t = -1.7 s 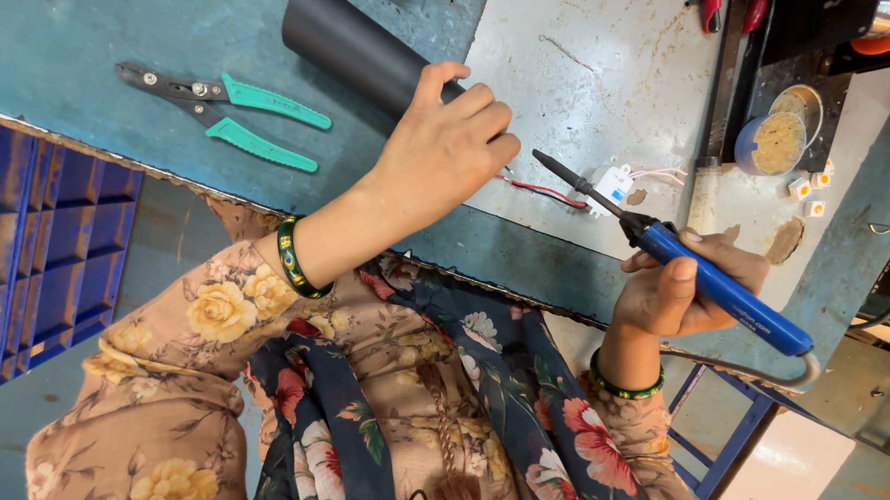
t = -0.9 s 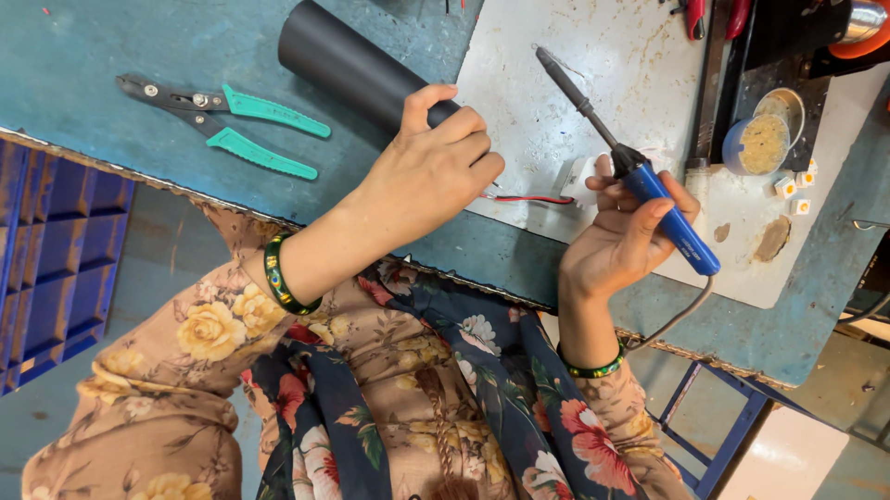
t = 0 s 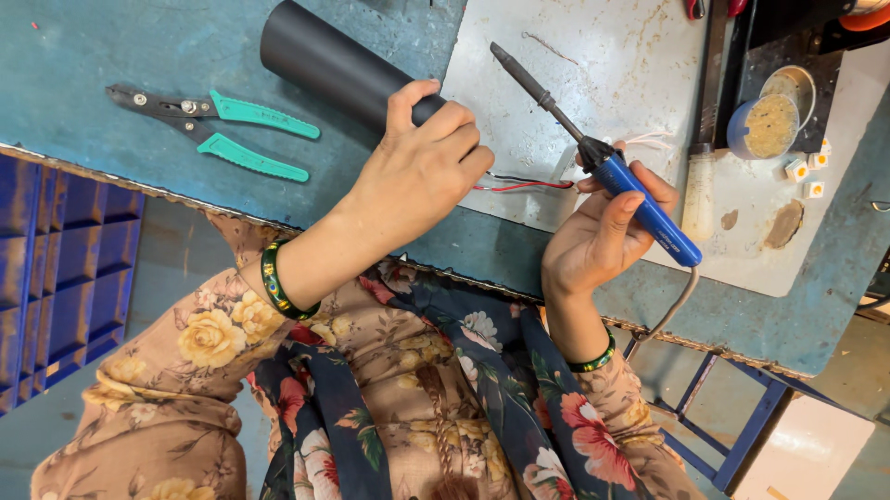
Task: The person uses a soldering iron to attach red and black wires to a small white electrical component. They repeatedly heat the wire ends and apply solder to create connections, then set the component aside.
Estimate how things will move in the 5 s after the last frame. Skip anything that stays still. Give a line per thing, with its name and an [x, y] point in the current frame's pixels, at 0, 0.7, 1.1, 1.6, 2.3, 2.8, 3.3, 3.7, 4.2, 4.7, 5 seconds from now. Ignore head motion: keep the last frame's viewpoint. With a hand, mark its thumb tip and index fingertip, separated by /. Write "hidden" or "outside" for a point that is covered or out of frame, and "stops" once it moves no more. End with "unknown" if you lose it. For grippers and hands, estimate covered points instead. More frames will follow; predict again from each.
blue-handled soldering iron: [609, 169] [636, 214] [646, 192] [664, 110] [634, 81] [644, 85] [642, 83] [641, 101] [637, 99] [690, 180] [614, 221]
black cylindrical housing with wires: [352, 74] [358, 74] [360, 77] [344, 67] [360, 62] [360, 62] [360, 62] [345, 66] [334, 63] [324, 61] [319, 64]
small white electrical component with wires: [587, 167] [601, 167] [601, 167] [562, 139] [564, 135] [568, 137] [571, 134] [572, 139] stops
left hand: [471, 169]/[474, 163] [473, 171]/[474, 169] [474, 175]/[478, 170] [479, 173]/[477, 174] [498, 138]/[490, 135] [518, 91]/[502, 91] [467, 138]/[467, 141] [450, 138]/[450, 144] [449, 131]/[452, 136] [448, 133]/[447, 137] [447, 131]/[443, 137]
right hand: [641, 200]/[641, 167] [683, 239]/[669, 207] [698, 220]/[674, 183] [694, 153]/[681, 113] [672, 119]/[653, 77] [680, 125]/[668, 81] [678, 127]/[665, 83] [682, 140]/[658, 99] [687, 131]/[657, 94] [736, 209]/[726, 181] [639, 248]/[655, 212]

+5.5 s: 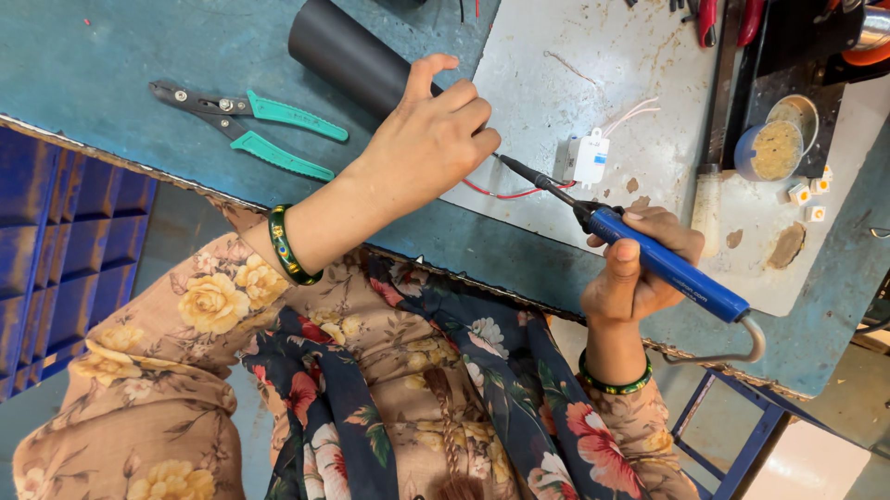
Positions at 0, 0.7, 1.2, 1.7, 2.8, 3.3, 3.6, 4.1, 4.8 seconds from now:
blue-handled soldering iron: [609, 226] [604, 227] [588, 241] [601, 243] [586, 240] [601, 237] [594, 238] stops
right hand: [623, 251]/[641, 221] [616, 254]/[636, 224] [587, 264]/[614, 240] [606, 270]/[630, 244] [589, 266]/[615, 241] [606, 266]/[630, 238] [600, 263]/[624, 237] stops

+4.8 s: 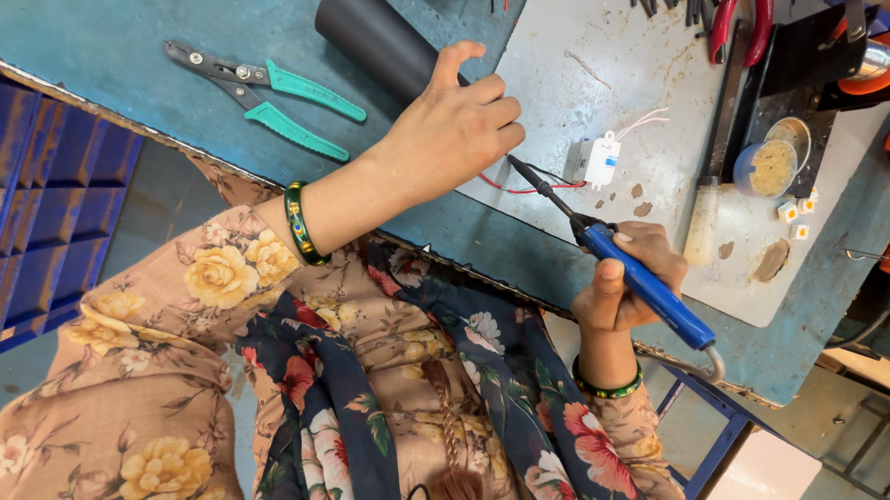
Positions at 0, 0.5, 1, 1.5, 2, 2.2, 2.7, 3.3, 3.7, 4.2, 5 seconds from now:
blue-handled soldering iron: [602, 243] [621, 246] [620, 240] [611, 237] [603, 240] [600, 239] [611, 241] [606, 242] [717, 243] outside outside
right hand: [608, 268]/[630, 244] [629, 275]/[650, 250] [631, 268]/[653, 241] [623, 265]/[641, 238] [608, 264]/[633, 242] [605, 265]/[629, 242] [621, 265]/[644, 242] [616, 267]/[642, 242] [749, 271]/[758, 250] outside outside

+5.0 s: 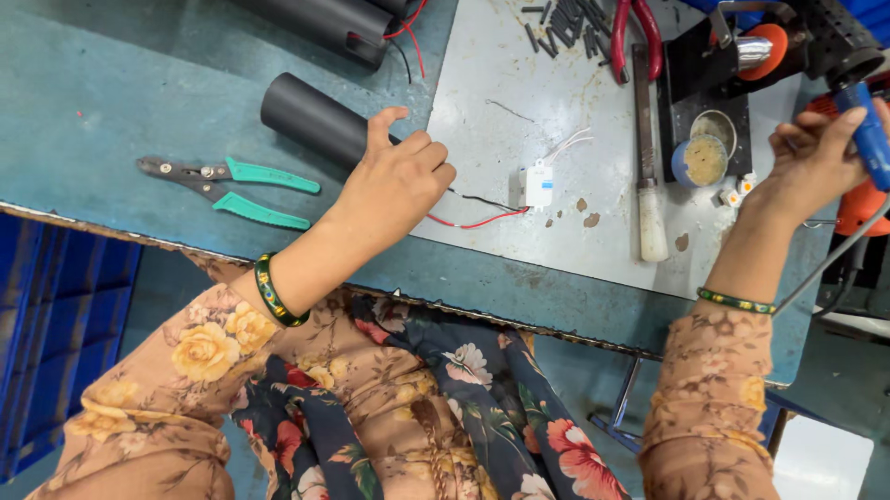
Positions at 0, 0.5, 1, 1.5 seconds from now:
black cylindrical housing with wires: [338, 133] [334, 133] [339, 125] [413, 116]
small white electrical component with wires: [537, 186] [537, 186] [542, 175] [614, 181]
left hand: [430, 179]/[433, 183] [427, 179]/[434, 180] [387, 201]/[421, 139] [435, 184]/[437, 85]
right hand: [861, 116]/[856, 111] [745, 155]/[751, 146] [542, 205]/[517, 171] [605, 196]/[607, 153]

